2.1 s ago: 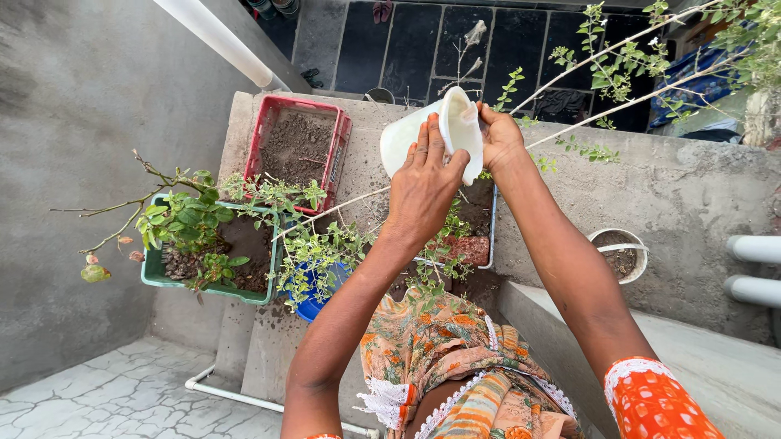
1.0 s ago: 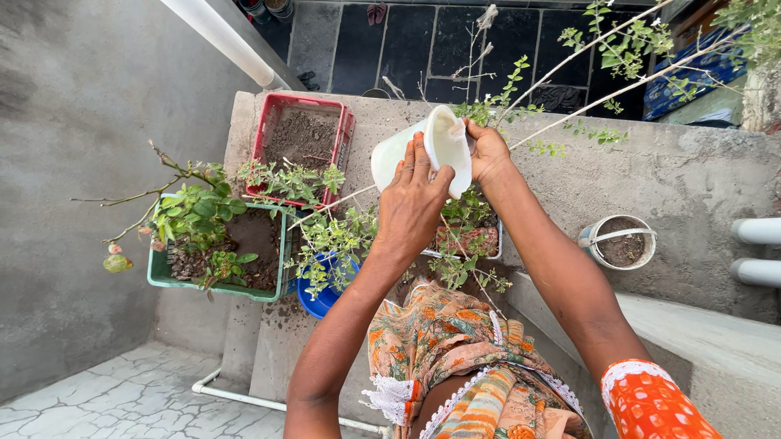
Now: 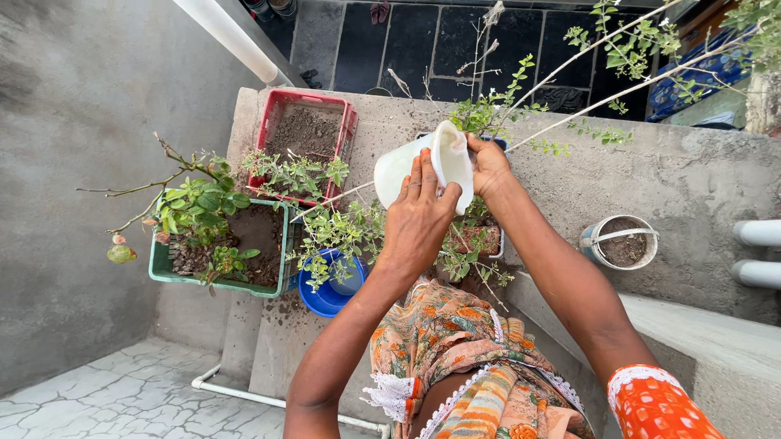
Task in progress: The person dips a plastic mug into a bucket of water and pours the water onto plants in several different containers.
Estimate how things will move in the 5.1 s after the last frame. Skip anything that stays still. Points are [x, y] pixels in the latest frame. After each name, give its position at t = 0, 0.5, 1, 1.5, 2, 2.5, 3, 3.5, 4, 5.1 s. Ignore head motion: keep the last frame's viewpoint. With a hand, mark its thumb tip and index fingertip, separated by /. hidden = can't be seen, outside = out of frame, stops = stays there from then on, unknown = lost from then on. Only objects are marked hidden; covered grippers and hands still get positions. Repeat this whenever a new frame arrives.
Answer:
white plastic mug: [425, 167] [441, 142] [460, 138] [440, 145] [404, 162] [413, 146] [441, 117] [461, 103] [466, 79] [458, 82]
left hand: [443, 203]/[445, 188] [459, 178]/[464, 162] [477, 175]/[484, 156] [456, 186]/[463, 166] [427, 201]/[429, 180] [435, 189]/[435, 167] [457, 154]/[465, 134] [480, 129]/[489, 110] [490, 97]/[495, 80] [486, 104]/[488, 87]
right hand: [470, 134]/[456, 132] [493, 110]/[484, 109] [512, 108]/[504, 107] [488, 114]/[478, 112] [450, 123]/[437, 122] [463, 113]/[456, 114] [496, 83]/[488, 84] [514, 74]/[506, 74] [520, 54]/[512, 55] [510, 57]/[504, 57]

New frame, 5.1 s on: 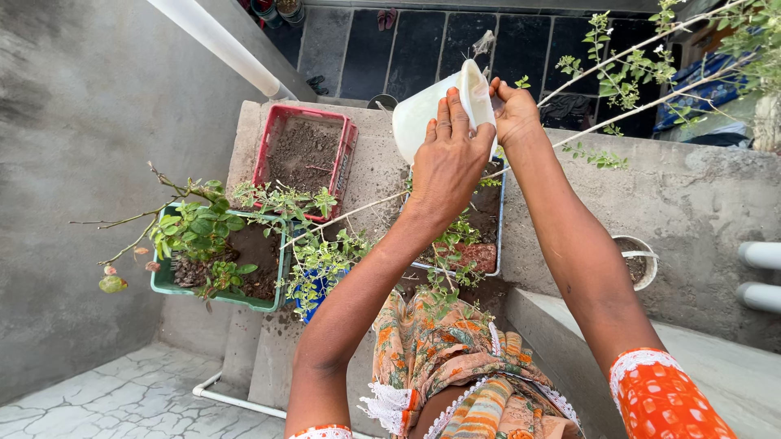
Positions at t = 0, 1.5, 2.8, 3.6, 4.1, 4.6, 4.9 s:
white plastic mug: [444, 113] [426, 148] [415, 212] [409, 225] [395, 226] [422, 163] [425, 145]
left hand: [468, 146]/[469, 130] [450, 188]/[451, 168] [434, 266]/[434, 247] [424, 296]/[427, 277] [415, 291]/[413, 273] [452, 216]/[452, 191] [457, 192]/[458, 170]
right hand: [503, 81]/[496, 81] [476, 111]/[469, 112] [470, 171]/[452, 169] [471, 184]/[453, 180] [458, 178]/[436, 177] [481, 121]/[464, 120] [484, 102]/[471, 101]

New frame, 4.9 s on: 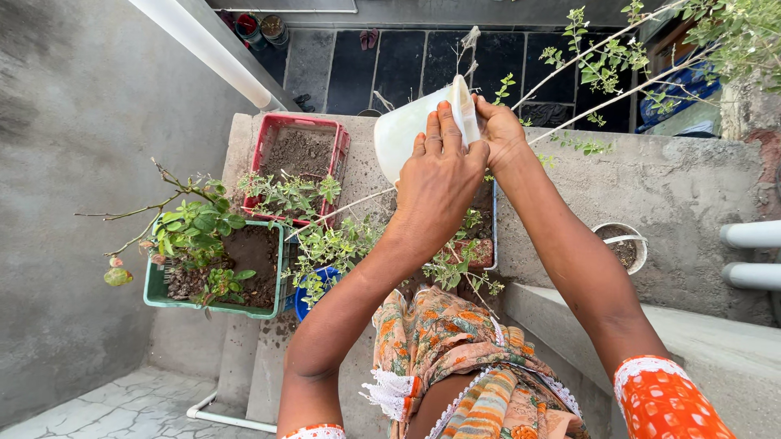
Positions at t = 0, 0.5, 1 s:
white plastic mug: [427, 132] [434, 115] [442, 102]
left hand: [460, 167]/[461, 145] [463, 146]/[467, 120] [471, 125]/[486, 88]
right hand: [481, 96]/[469, 95] [487, 84]/[474, 83] [496, 78]/[486, 76]

